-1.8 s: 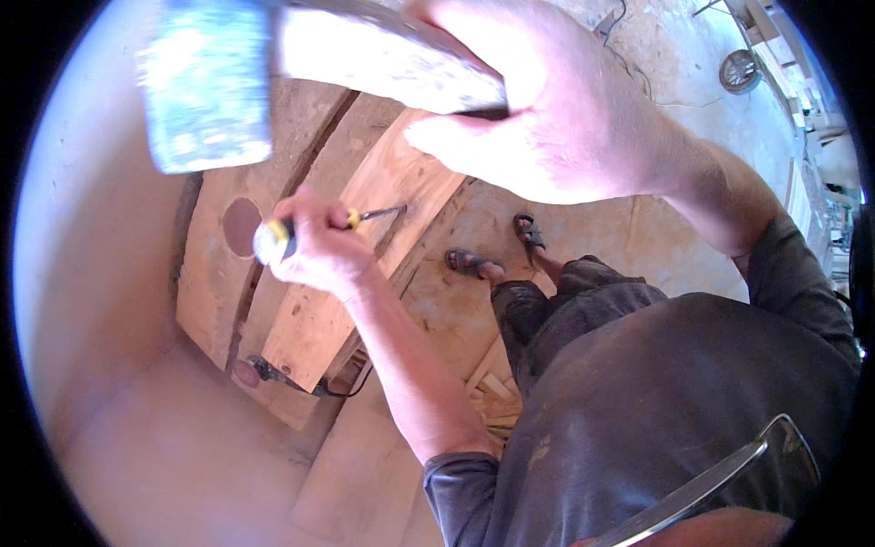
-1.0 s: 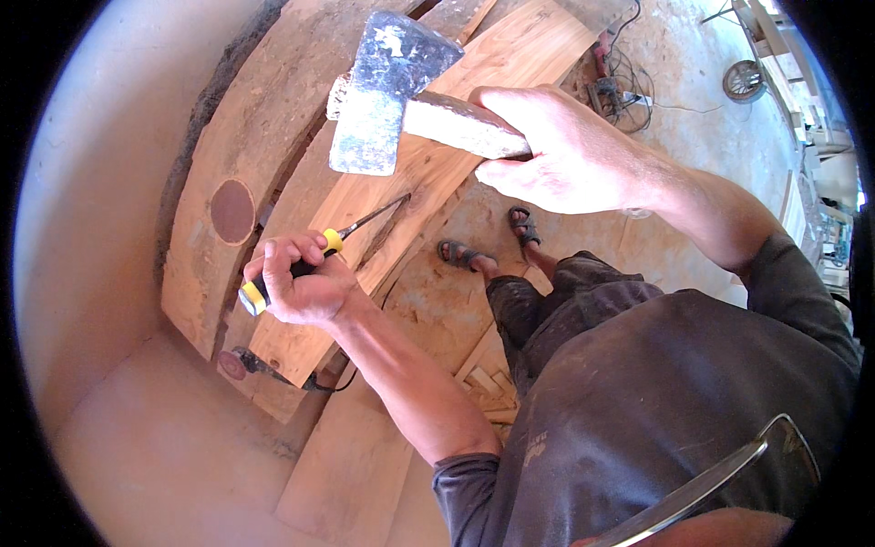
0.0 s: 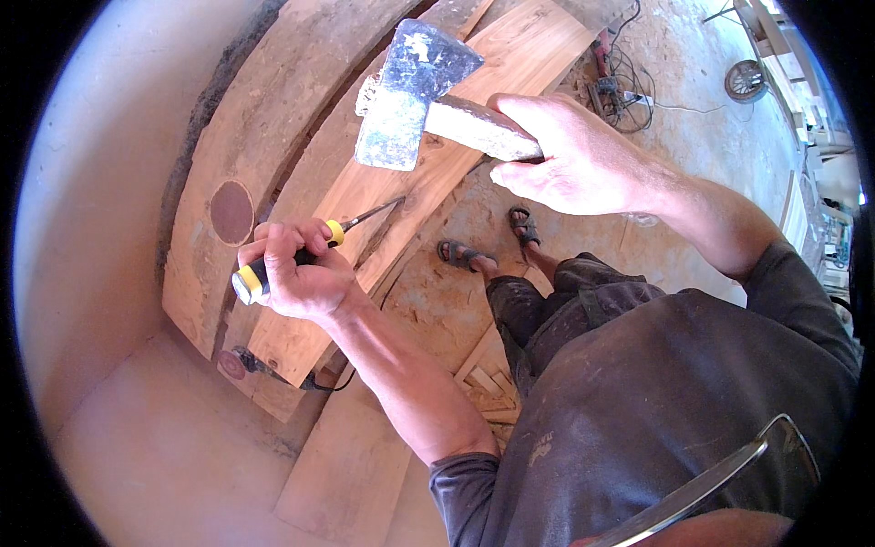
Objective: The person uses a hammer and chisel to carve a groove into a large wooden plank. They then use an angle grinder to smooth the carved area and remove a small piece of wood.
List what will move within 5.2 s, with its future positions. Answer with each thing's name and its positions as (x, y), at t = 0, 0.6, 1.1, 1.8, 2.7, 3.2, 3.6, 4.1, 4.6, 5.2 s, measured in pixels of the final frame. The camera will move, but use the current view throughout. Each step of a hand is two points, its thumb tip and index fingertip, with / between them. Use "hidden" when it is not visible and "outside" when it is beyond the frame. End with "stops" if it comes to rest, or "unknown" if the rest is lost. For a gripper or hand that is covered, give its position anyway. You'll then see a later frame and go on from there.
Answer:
hatchet-style hammer with wooden handle: (469, 127) (369, 55) (257, 177) (551, 164) (552, 178) (541, 172) (288, 173) (395, 151) (570, 145) (648, 194)
chisel with yellow and black handle: (330, 234) (348, 210) (321, 212) (296, 261) (324, 249) (334, 246) (334, 212) (319, 251) (332, 209) (308, 275)
left hand: (280, 230)/(286, 255) (321, 171)/(309, 194) (348, 181)/(329, 173) (250, 274)/(248, 277) (254, 253)/(278, 265) (277, 241)/(290, 259) (337, 164)/(328, 178) (320, 207)/(321, 218) (340, 167)/(341, 194) (289, 257)/(296, 276)
right hand: (499, 163)/(510, 144) (437, 129)/(443, 100) (406, 179)/(371, 144) (583, 201)/(589, 178) (579, 213)/(586, 191) (568, 209)/(580, 187) (412, 151)/(360, 106) (479, 176)/(456, 141) (587, 188)/(594, 161) (643, 229)/(648, 210)

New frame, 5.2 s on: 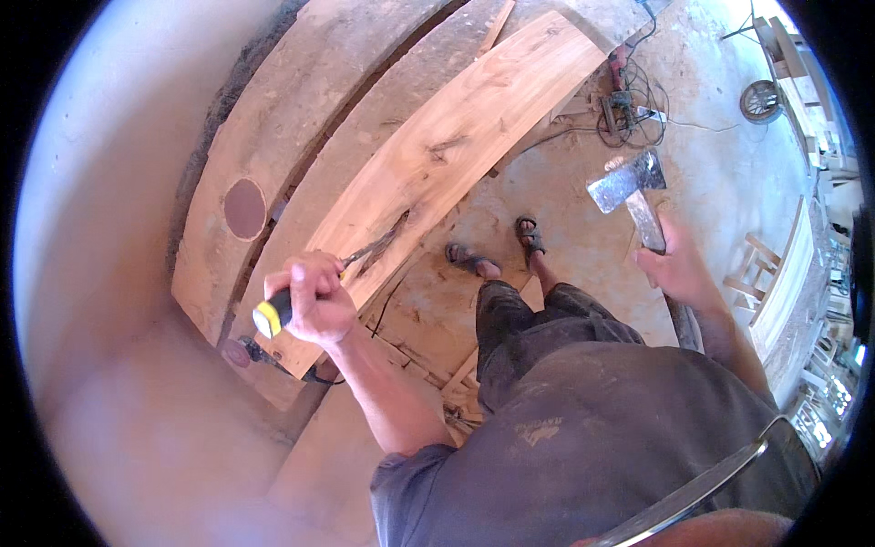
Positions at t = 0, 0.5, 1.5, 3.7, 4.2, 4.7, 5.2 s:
hatchet-style hammer with wooden handle: (644, 219) (593, 237) (555, 277) (468, 227) (495, 202) (542, 220) (512, 253)
chisel with yellow and black handle: (317, 280) (390, 298) (426, 288) (298, 320) (298, 293) (344, 244) (291, 284)
left hand: (300, 263)/(306, 281) (415, 260)/(412, 278) (467, 307)/(438, 326) (290, 313)/(296, 323) (294, 289)/(301, 295) (363, 244)/(344, 245) (306, 268)/(286, 262)
right hand: (635, 253)/(643, 234) (602, 271)/(609, 256) (576, 305)/(590, 291) (509, 258)/(516, 224) (528, 238)/(538, 220) (565, 254)/(572, 239) (540, 275)/(545, 253)

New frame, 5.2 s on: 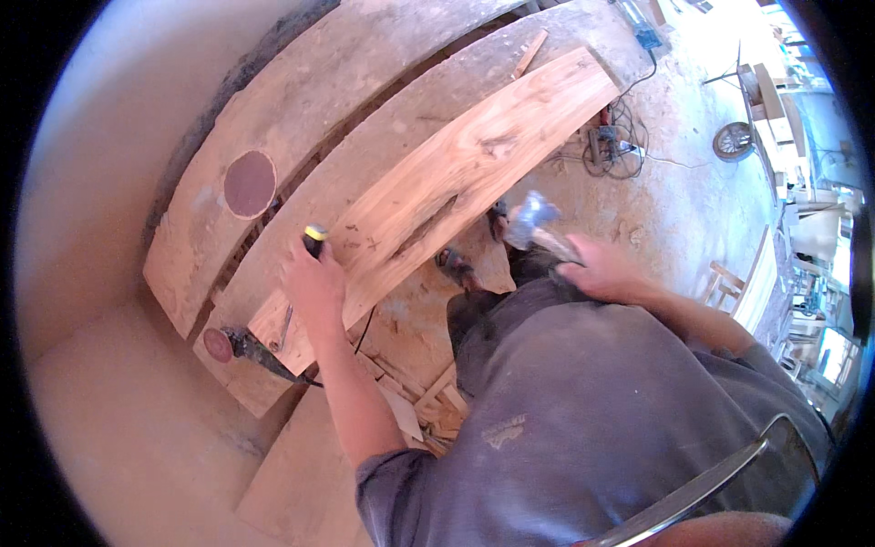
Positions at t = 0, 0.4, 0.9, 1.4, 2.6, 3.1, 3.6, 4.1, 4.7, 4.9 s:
hatchet-style hammer with wooden handle: (554, 243) (443, 220) (594, 159) (640, 72) (599, 37) stops
chisel with yellow and black handle: (306, 263) (302, 295) (307, 283) (391, 127) (423, 133) stops
thin wooden strip: (529, 55) (529, 55) (529, 55) (529, 55) (438, 169) (425, 229) (431, 239) (431, 242) (429, 234) (430, 235)
left hand: (325, 247)/(301, 239) (312, 292)/(293, 274) (312, 281)/(296, 265) (397, 139)/(384, 112) (468, 226)/(452, 227) (430, 250)/(414, 257) (431, 243)/(408, 263) (429, 251)/(415, 269) (430, 230)/(421, 246) (430, 232)/(420, 249)
right hand: (567, 269)/(571, 251) (473, 228)/(466, 213) (587, 176)/(590, 176) (633, 89)/(634, 90) (491, 148)/(477, 139) (468, 205)/(452, 200) (471, 209)/(462, 206) (478, 211)/(461, 209) (480, 203)/(452, 199) (480, 207)/(451, 201)

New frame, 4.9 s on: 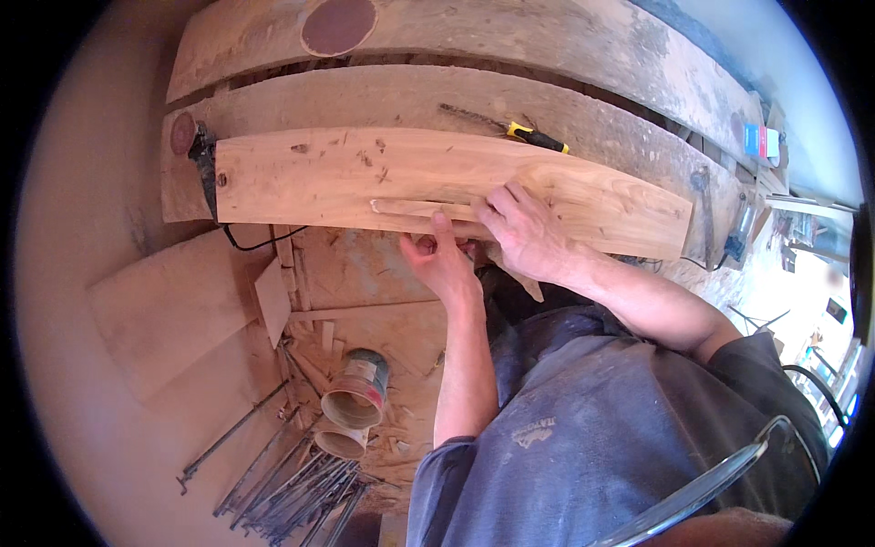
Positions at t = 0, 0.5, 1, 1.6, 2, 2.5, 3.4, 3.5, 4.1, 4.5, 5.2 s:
thin wooden strip: (435, 211) (438, 211) (434, 213) (429, 243) (434, 222) (434, 213) (403, 229) (406, 227) (422, 220) (419, 224) (430, 186)
left hand: (439, 212)/(416, 214) (425, 211)/(406, 211) (422, 213)/(405, 211) (415, 249)/(399, 235) (428, 236)/(399, 224) (431, 237)/(396, 217) (391, 241)/(403, 221) (392, 235)/(405, 216) (396, 226)/(410, 211) (382, 228)/(393, 216) (353, 195)/(349, 179)
right hand: (498, 233)/(482, 206) (515, 231)/(507, 201) (509, 230)/(506, 216) (504, 259)/(505, 249) (510, 236)/(509, 224) (506, 229)/(501, 209) (557, 223)/(557, 197) (557, 223)/(557, 197) (558, 223)/(557, 197) (557, 221)/(557, 198) (501, 194)/(508, 184)

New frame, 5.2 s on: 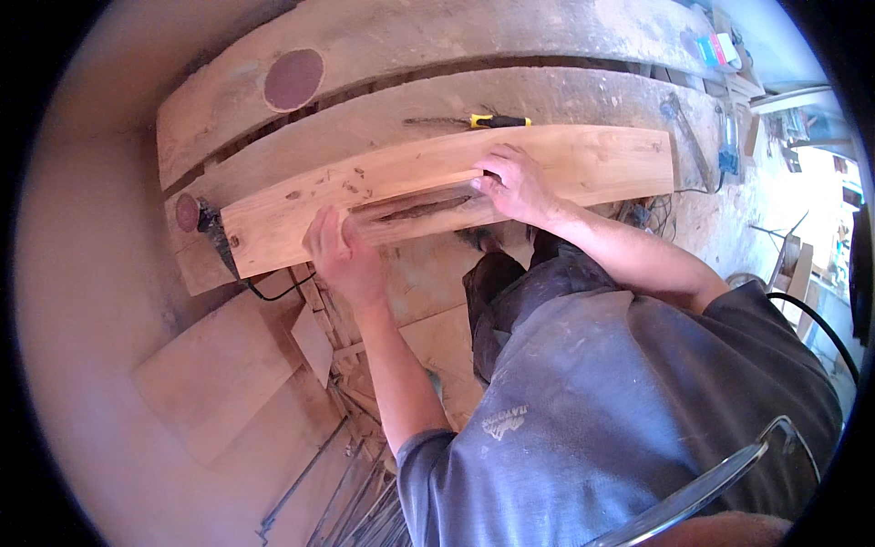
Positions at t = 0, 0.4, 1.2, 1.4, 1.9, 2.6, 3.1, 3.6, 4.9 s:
thin wooden strip: (414, 196) (414, 188) (427, 186) (435, 190) (434, 188) hidden hidden hidden (398, 169)
angle grinder with orange sanding disc: (216, 235) (216, 235) (216, 235) (216, 235) (222, 251) (394, 293) (467, 298) (406, 250) (467, 245)
left hand: (349, 222)/(341, 210) (401, 326)/(393, 319) (335, 332)/(321, 325) (243, 281)/(232, 281) (243, 236)/(236, 231) (382, 351)/(429, 295) (459, 395)/(499, 366) (404, 366)/(439, 355) (360, 166)/(359, 163)
right hand: (478, 182)/(481, 172) (476, 179)/(479, 167) (490, 178)/(485, 160) (500, 182)/(498, 150) (501, 321)/(501, 303) (376, 366)/(371, 310) (403, 311)/(471, 268) (339, 270)/(406, 248) (446, 284)/(464, 271)

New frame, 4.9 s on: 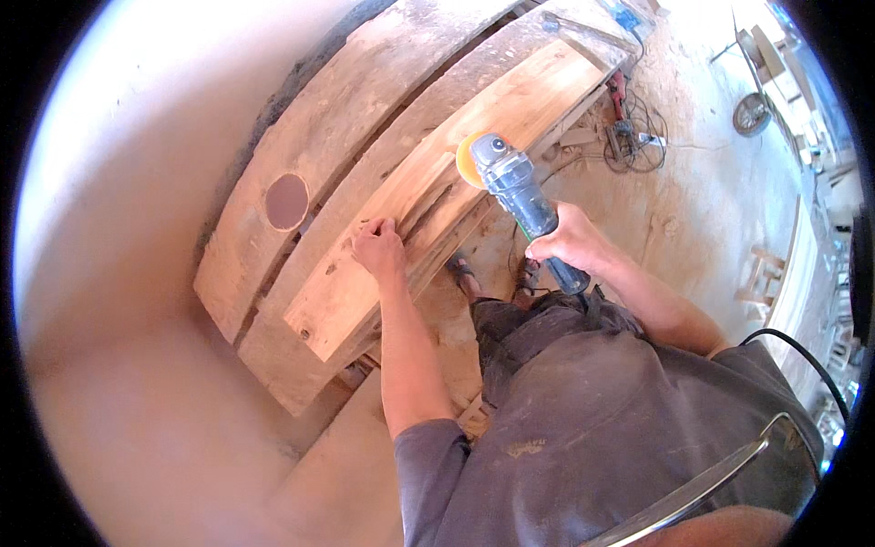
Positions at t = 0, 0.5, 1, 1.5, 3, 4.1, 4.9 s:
thin wooden strip: (421, 202) (438, 201) (445, 200) (447, 200) (444, 202) (450, 193) (428, 201)
angle grinder with orange sanding disc: (524, 202) (523, 196) (524, 196) (521, 195) (515, 202) (539, 183) (614, 173)
left hand: (387, 221)/(385, 220) (421, 210)/(420, 210) (431, 212)/(427, 213) (430, 213)/(428, 214) (430, 212)/(427, 214) (423, 217)/(421, 218) (415, 205)/(393, 189)
right hand: (530, 251)/(536, 234) (546, 250)/(547, 222) (545, 250)/(546, 222) (543, 249)/(547, 226) (535, 259)/(537, 233) (555, 237)/(559, 220) (610, 215)/(615, 207)

